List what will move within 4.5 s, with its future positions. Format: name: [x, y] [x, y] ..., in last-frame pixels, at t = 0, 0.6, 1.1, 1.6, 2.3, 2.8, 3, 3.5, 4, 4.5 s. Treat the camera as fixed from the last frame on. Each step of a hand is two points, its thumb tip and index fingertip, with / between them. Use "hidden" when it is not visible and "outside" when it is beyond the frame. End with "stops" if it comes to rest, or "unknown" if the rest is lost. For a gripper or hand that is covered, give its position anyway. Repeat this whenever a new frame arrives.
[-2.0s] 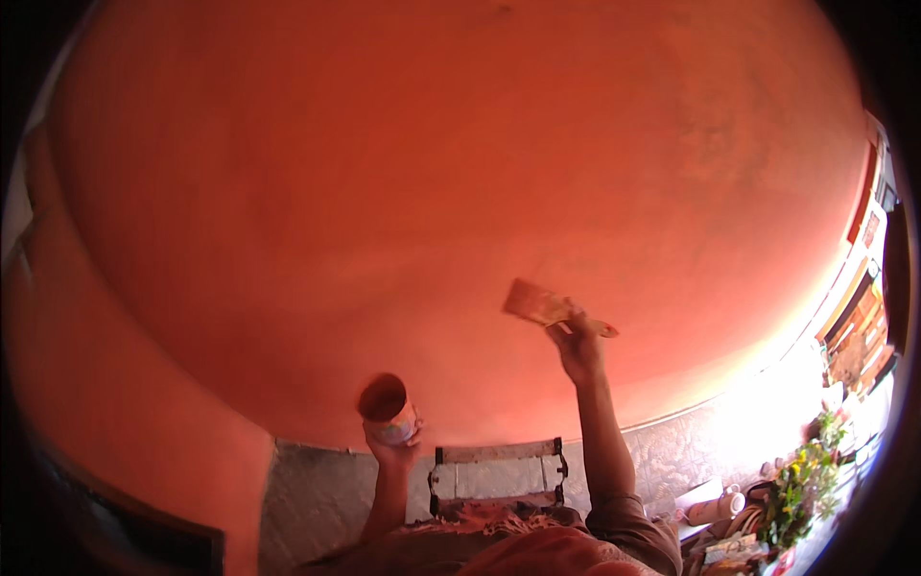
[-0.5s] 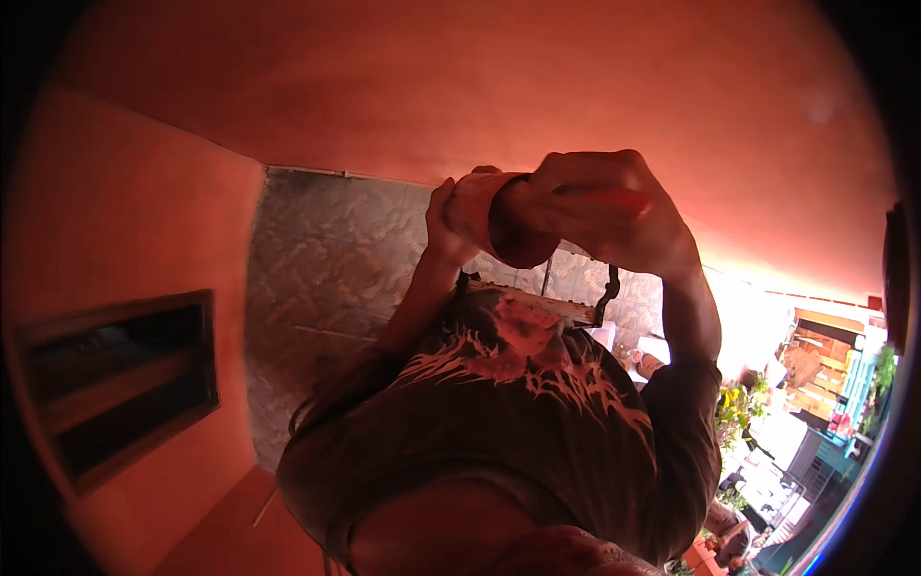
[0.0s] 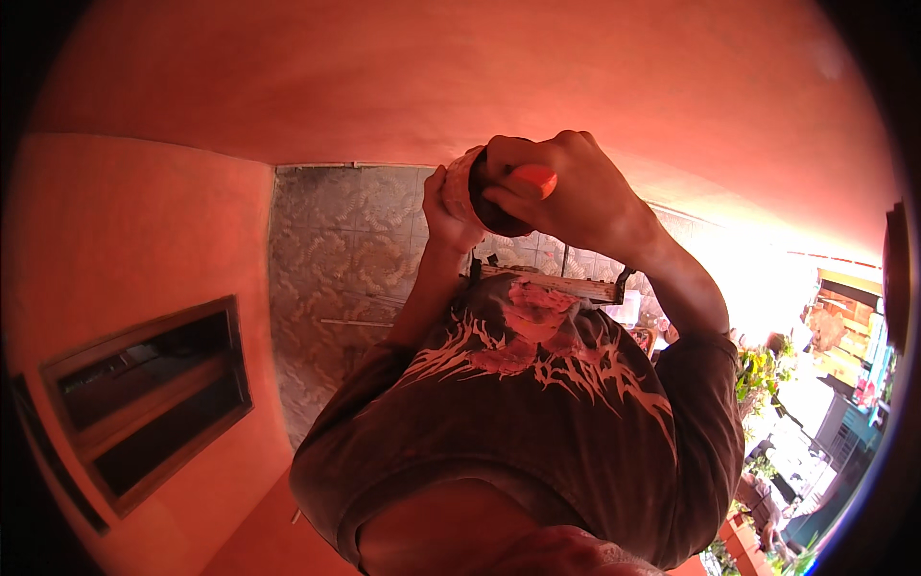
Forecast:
small paint cup: [476, 193] [478, 188] [496, 169] [511, 176] [512, 178] [520, 188] [522, 189] [516, 166] [514, 158] [448, 143]
wide paintbrush with orange-tipped handle: [514, 186] [513, 178] [557, 156] [557, 166] [561, 188] [559, 210] [560, 201] [567, 135] [577, 140] [602, 72]
left hand: [431, 166]/[477, 147] [413, 167]/[474, 139] [438, 156]/[486, 136] [462, 159]/[501, 139] [458, 157]/[508, 143] [471, 160]/[509, 147] [469, 160]/[509, 148] [459, 150]/[502, 135] [454, 150]/[493, 131] [402, 149]/[438, 129]
right hand: [500, 191]/[500, 174] [496, 182]/[500, 160] [542, 156]/[551, 146] [554, 161]/[556, 139] [560, 212]/[557, 189] [582, 206]/[556, 206] [587, 198]/[565, 196] [545, 143]/[567, 146] [566, 134]/[583, 131] [627, 71]/[609, 59]

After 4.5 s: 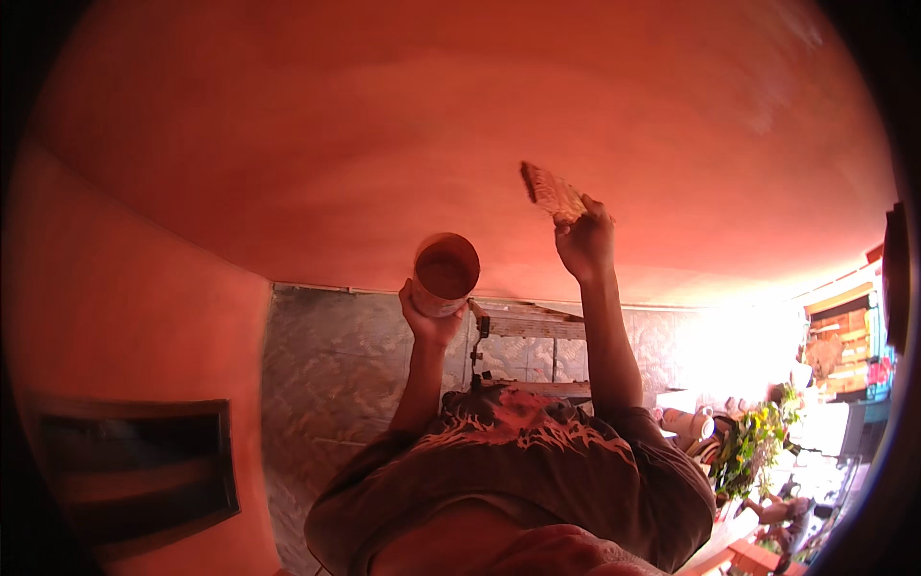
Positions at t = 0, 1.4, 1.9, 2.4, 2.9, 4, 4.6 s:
small paint cup: [445, 274] [361, 293] [377, 282] [354, 302] [364, 294] [361, 296] [363, 288]
wide paintbrush with orange-tipped handle: [564, 203] [413, 105] [580, 123] [410, 114] [442, 108] [319, 114] [618, 118]
left hand: [406, 279]/[436, 262] [338, 306]/[362, 278] [350, 293]/[377, 268] [332, 312]/[359, 284] [336, 303]/[360, 278] [333, 308]/[357, 282] [338, 296]/[369, 271]
right hand: [584, 199]/[570, 191] [415, 115]/[413, 104] [574, 115]/[582, 109] [418, 124]/[416, 104] [433, 108]/[446, 82] [318, 133]/[313, 100] [611, 118]/[615, 98]

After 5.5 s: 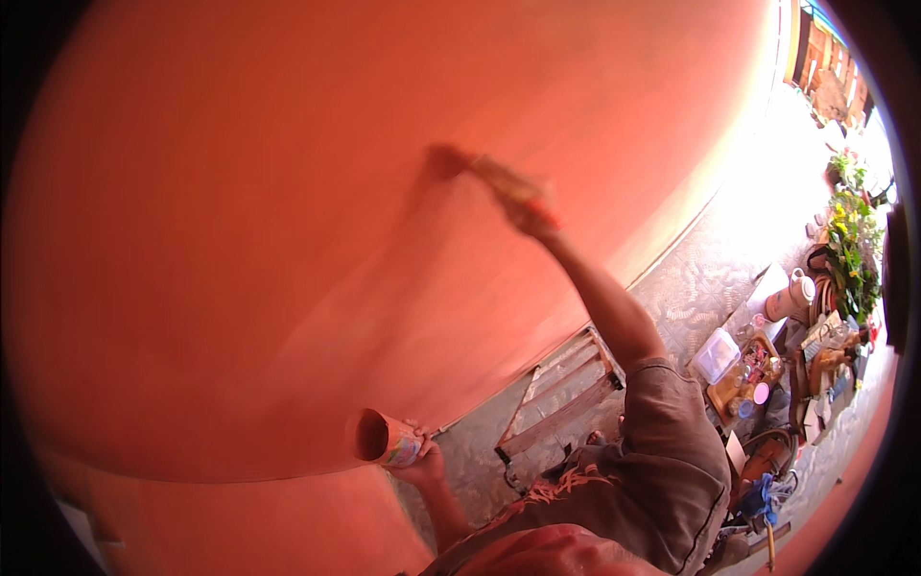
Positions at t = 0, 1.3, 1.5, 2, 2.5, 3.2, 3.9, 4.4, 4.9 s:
small paint cup: [389, 439] [449, 377] [448, 383] [450, 386] [436, 399] [398, 453] [396, 465] [396, 475] [394, 481]
wide paintbrush with orange-tipped handle: [494, 179] [601, 111] [527, 190] [636, 79] [605, 105] [390, 319] [347, 298] [377, 268] [275, 384]
left hand: [382, 458]/[393, 421] [439, 397]/[460, 362] [439, 401]/[461, 365] [440, 403]/[457, 367] [429, 419]/[445, 383] [403, 468]/[406, 434] [392, 481]/[399, 446] [390, 493]/[393, 461] [391, 498]/[390, 466]
right hand: [496, 193]/[481, 170] [585, 115]/[586, 100] [524, 188]/[516, 166] [618, 82]/[620, 69] [600, 112]/[595, 108] [395, 310]/[375, 300] [347, 304]/[337, 286] [377, 312]/[348, 298] [280, 382]/[257, 377]

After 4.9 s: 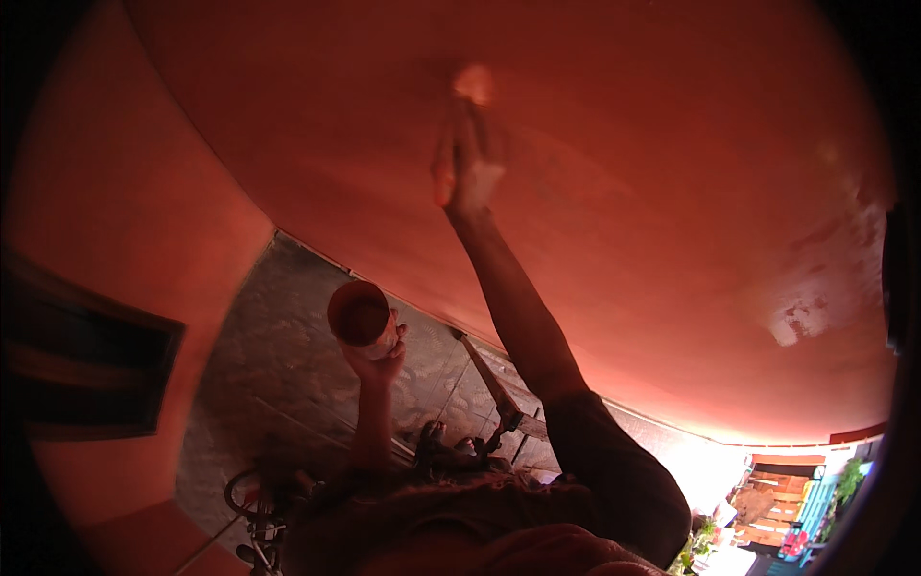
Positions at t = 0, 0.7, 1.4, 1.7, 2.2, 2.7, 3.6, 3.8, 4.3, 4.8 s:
small paint cup: [363, 318] [357, 324] [387, 322] [458, 354] [560, 346] [537, 350] [414, 331] [410, 320] [407, 332] [385, 353]
wide paintbrush with orange-tipped handle: [459, 130] [672, 228] [726, 283] [819, 403] [798, 414] [783, 386] [772, 378] [761, 352] [776, 344] [660, 289]
left hand: [340, 328]/[376, 301] [337, 333]/[370, 310] [382, 335]/[419, 311] [427, 356]/[495, 342] [532, 345]/[574, 343] [519, 352]/[566, 342] [391, 335]/[448, 319] [380, 329]/[435, 310] [382, 337]/[437, 318] [357, 364]/[410, 344]
right hand: [461, 134]/[464, 101] [668, 221]/[690, 208] [720, 292]/[741, 271] [821, 401]/[831, 387] [794, 390]/[803, 383] [783, 382]/[790, 373] [778, 370]/[785, 365] [756, 347]/[773, 341] [765, 348]/[771, 337] [657, 292]/[665, 271]

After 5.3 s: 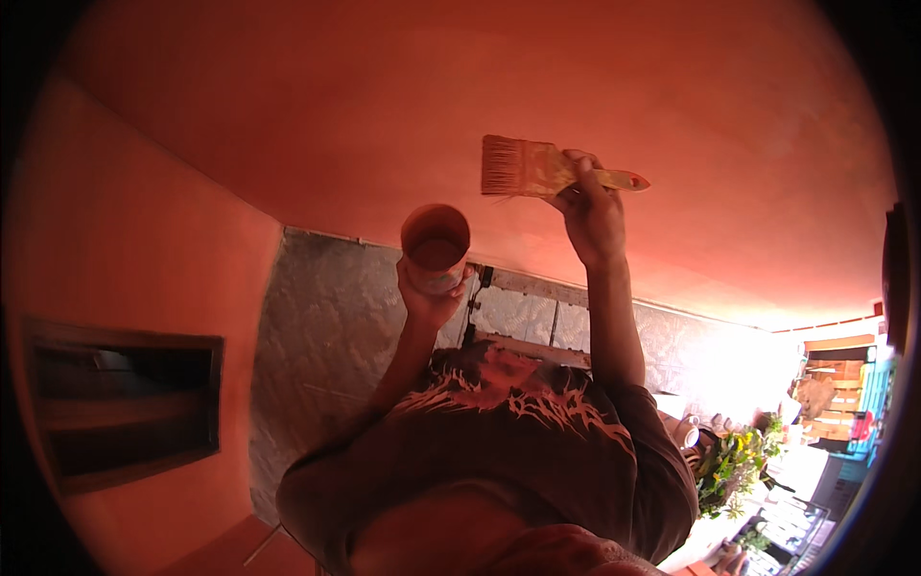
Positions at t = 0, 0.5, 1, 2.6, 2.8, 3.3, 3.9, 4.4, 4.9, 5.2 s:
small paint cup: [435, 248] [484, 251] [508, 272] [489, 275] [490, 272] [510, 271] [532, 271] [535, 269] [530, 267] [528, 269]
wide paintbrush with orange-tipped handle: [554, 170] [570, 228] [563, 252] [515, 251] [520, 249] [555, 239] [555, 224] [548, 224] [557, 217] [558, 236]
left hand: [404, 252]/[443, 237] [442, 240]/[484, 230] [462, 246]/[506, 239] [455, 249]/[498, 240] [454, 244]/[498, 236] [461, 241]/[507, 231] [493, 241]/[529, 234] [494, 242]/[532, 239] [485, 244]/[522, 240] [486, 242]/[520, 236]
right hand: [584, 161]/[563, 152] [610, 220]/[584, 207] [565, 256]/[561, 243] [500, 260]/[529, 253] [505, 255]/[529, 247] [544, 234]/[559, 231] [545, 221]/[561, 217] [540, 222]/[556, 214] [564, 227]/[555, 223] [565, 253]/[558, 247]

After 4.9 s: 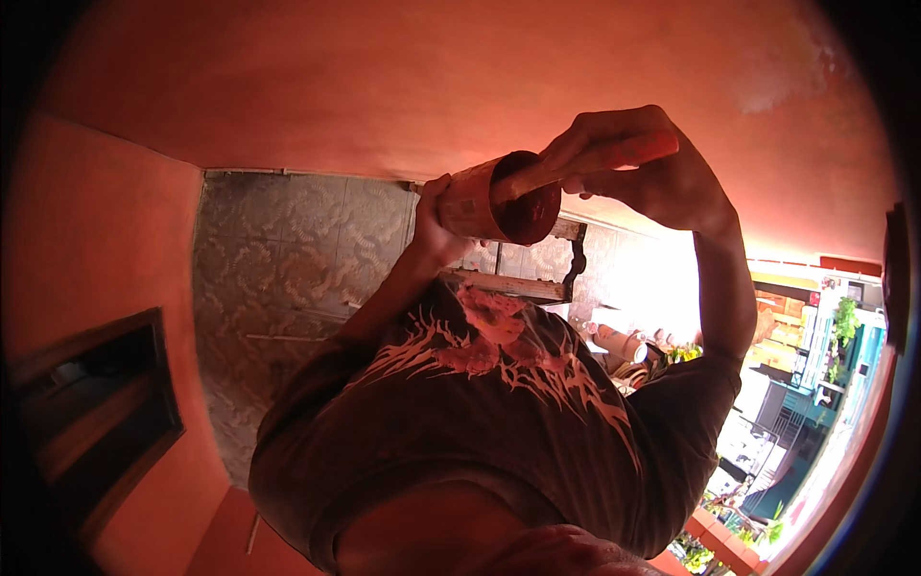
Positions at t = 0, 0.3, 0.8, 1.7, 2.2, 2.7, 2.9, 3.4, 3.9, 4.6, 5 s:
small paint cup: [495, 200] [491, 201] [498, 215] [490, 204] [492, 197] [484, 188] [480, 198] [497, 218] [489, 212] [442, 145] [400, 125]
wide paintbrush with orange-tipped handle: [564, 167] [561, 189] [560, 199] [566, 162] [570, 164] [535, 153] [532, 185] [570, 197] [590, 166] [515, 117] [468, 78]
left hand: [440, 174]/[484, 169] [441, 172]/[480, 163] [448, 182]/[492, 173] [445, 176]/[485, 171] [436, 173]/[483, 167] [427, 166]/[469, 160] [426, 168]/[473, 162] [445, 177]/[491, 170] [439, 170]/[485, 167] [398, 137]/[439, 130] [362, 126]/[404, 113]
right hand: [572, 181]/[562, 175] [569, 211]/[561, 203] [561, 208]/[568, 196] [591, 196]/[583, 186] [599, 167]/[581, 132] [549, 168]/[537, 153] [544, 196]/[525, 192] [617, 203]/[578, 205] [624, 174]/[624, 164] [564, 136]/[556, 134] [524, 89]/[508, 86]

